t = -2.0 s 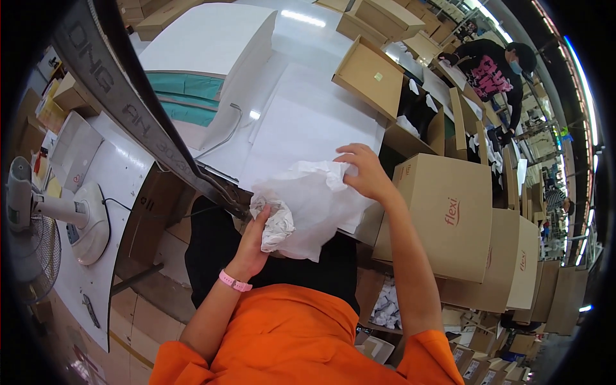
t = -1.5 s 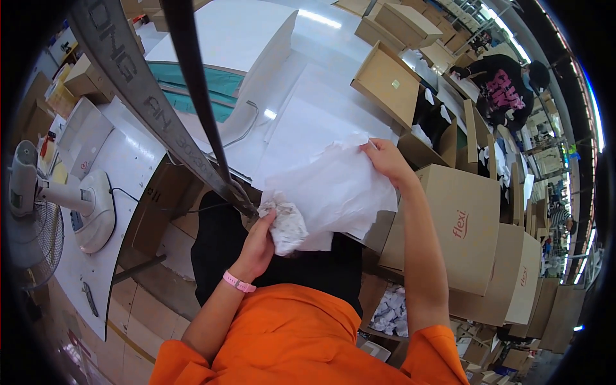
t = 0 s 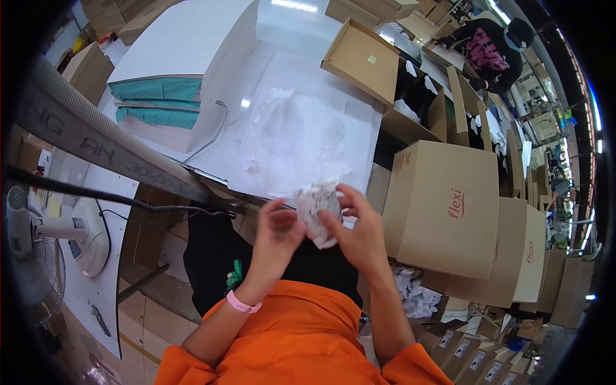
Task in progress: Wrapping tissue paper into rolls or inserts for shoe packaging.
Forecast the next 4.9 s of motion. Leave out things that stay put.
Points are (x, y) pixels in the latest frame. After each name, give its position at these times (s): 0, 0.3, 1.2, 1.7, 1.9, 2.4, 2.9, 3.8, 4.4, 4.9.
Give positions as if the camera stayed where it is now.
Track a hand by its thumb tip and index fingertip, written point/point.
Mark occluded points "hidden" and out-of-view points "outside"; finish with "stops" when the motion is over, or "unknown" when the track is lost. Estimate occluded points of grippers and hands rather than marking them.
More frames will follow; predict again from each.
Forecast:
crumpled white tissue wad: (319, 212) (306, 239) (315, 226) (296, 249) (291, 264) (290, 257) (294, 255) (305, 234) (308, 244) (329, 216)
left hand: (296, 220)/(278, 199) (286, 235)/(299, 235) (257, 237)/(266, 227) (255, 234)/(277, 224) (278, 251)/(288, 234) (260, 239)/(283, 226) (289, 261)/(281, 231) (277, 249)/(269, 223) (265, 229)/(268, 213) (293, 236)/(280, 211)
right hand: (321, 215)/(336, 187) (325, 235)/(326, 212) (379, 225)/(372, 213) (330, 256)/(337, 221) (308, 266)/(313, 237) (315, 256)/(314, 235) (350, 241)/(346, 225) (365, 241)/(372, 241) (365, 319)/(359, 309) (345, 275)/(345, 242)

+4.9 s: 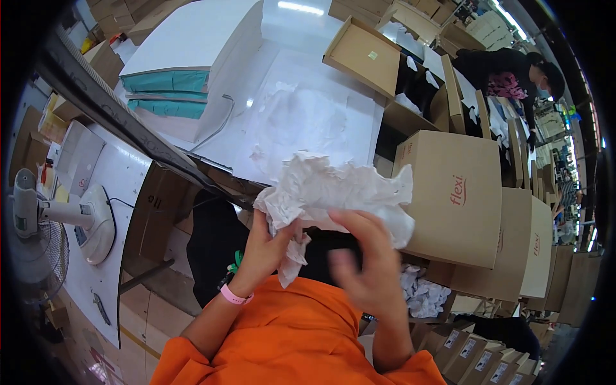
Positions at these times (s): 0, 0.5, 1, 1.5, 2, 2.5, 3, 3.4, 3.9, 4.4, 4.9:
crumpled white tissue wad: (327, 200) (304, 231) (327, 222) (326, 220) (312, 212) (328, 233) (322, 231) (333, 214) (332, 237) (316, 211) (285, 238)
left hand: (291, 219)/(279, 197) (287, 223)/(288, 202) (285, 230)/(289, 227) (285, 245)/(289, 218) (267, 223)/(291, 212) (277, 239)/(285, 223) (274, 247)/(282, 216) (274, 221)/(277, 217) (245, 209)/(263, 207) (277, 241)/(285, 212) (268, 217)/(284, 208)
right hand: (341, 254)/(338, 218) (310, 250)/(317, 227) (342, 222)/(340, 208) (363, 211)/(360, 198) (358, 217)/(362, 201) (373, 218)/(372, 203) (363, 222)/(363, 206) (386, 209)/(391, 191) (422, 217)/(419, 205) (285, 251)/(290, 215) (285, 272)/(292, 208)

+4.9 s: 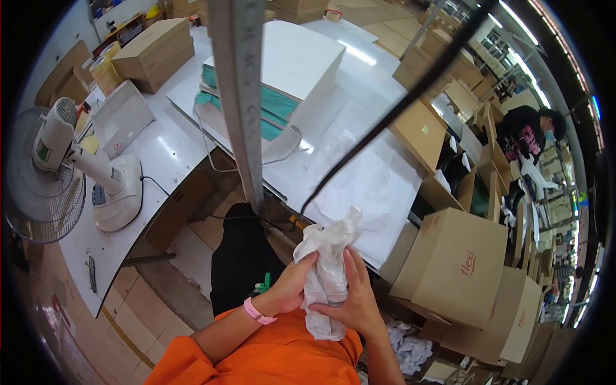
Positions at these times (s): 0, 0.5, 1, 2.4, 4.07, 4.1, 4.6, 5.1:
crumpled white tissue wad: (326, 272) (323, 287) (295, 283) (359, 260) (352, 313) (350, 311) (357, 283) (359, 274)
smooth white tissue sheet: hidden hidden hidden (402, 246) (345, 322) (343, 321) (357, 283) (359, 276)
left hand: (316, 251)/(328, 247) (321, 291)/(307, 243) (287, 289)/(292, 259) (373, 286)/(369, 252) (339, 336)/(373, 279) (339, 336)/(372, 281) (364, 297)/(355, 266) (361, 278)/(349, 249)
right hand: (317, 301)/(346, 250) (339, 292)/(328, 278) (326, 110)/(325, 110) (375, 329)/(375, 308) (380, 325)/(379, 291) (397, 317)/(391, 286) (388, 283)/(354, 265) (372, 275)/(369, 258)

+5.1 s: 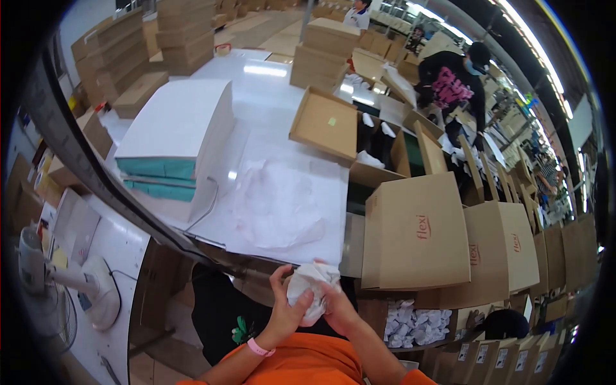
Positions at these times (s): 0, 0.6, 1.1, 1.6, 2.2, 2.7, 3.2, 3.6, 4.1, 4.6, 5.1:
wrinkled white tissue sheet: (278, 205) (278, 205) (278, 205) (278, 205) (282, 215) (281, 217) (283, 210) (290, 208) (288, 225) (286, 225) (284, 214)
crumpled white tissue wad: (312, 288) (303, 212) (274, 215) (273, 219) (277, 238) (279, 235) (283, 224) (293, 215) hidden hidden hidden
smooth white tissue sheet: (312, 290) (301, 215) (273, 218) (272, 223) (277, 241) (279, 237) (283, 225) (293, 217) hidden hidden hidden
left hand: (310, 292)/(292, 269) (270, 255)/(269, 237) (264, 250)/(261, 245) (264, 246)/(261, 244) (276, 259)/(276, 235) (275, 249)/(275, 241) (281, 251)/(283, 227) (283, 232)/(286, 205) (283, 250)/(286, 230) (287, 240)/(284, 221) (278, 207)/(282, 195)
right hand: (324, 284)/(318, 268) (307, 217)/(315, 201) (282, 224)/(285, 204) (274, 243)/(271, 212) (287, 264)/(281, 236) (288, 253)/(281, 234) (289, 230)/(286, 224) (319, 205)/(312, 191) (293, 256)/(294, 230) (293, 240)/(295, 231) (282, 230)/(283, 205)

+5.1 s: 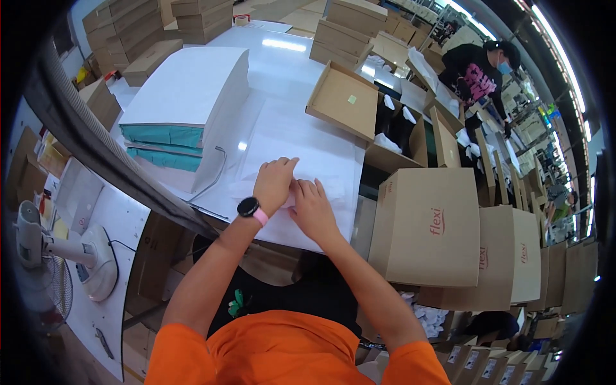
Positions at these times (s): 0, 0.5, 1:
wrinkled white tissue sheet: (292, 190) (272, 233) (293, 262)
left hand: (286, 182)/(291, 169) (274, 247)/(274, 241) (299, 254)/(307, 252)
right hand: (288, 207)/(291, 180) (277, 249)/(290, 238) (320, 285)/(321, 264)

